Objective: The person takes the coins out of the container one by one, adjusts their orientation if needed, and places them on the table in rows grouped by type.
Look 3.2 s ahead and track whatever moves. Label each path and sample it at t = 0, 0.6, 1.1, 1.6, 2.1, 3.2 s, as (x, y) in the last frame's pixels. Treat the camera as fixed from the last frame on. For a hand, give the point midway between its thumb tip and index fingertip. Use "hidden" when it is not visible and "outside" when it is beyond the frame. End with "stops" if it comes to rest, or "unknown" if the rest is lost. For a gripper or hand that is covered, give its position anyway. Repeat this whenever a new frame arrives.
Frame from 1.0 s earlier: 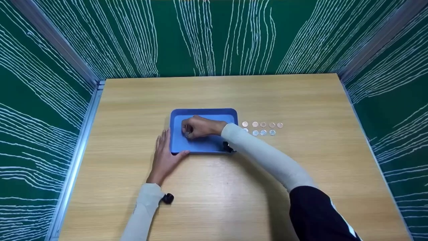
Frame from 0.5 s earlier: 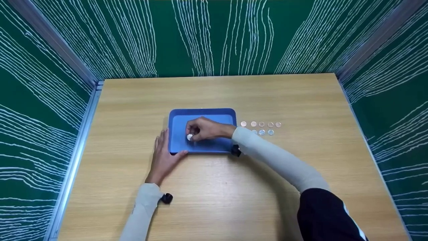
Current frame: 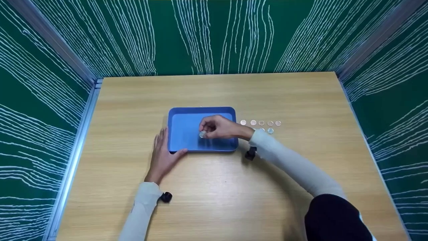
silver coin: (202, 135) (230, 137) (254, 133) (276, 132) (279, 131) (279, 131)
right hand: (212, 134) (239, 135) (263, 132) (285, 131) (287, 130) (287, 129)

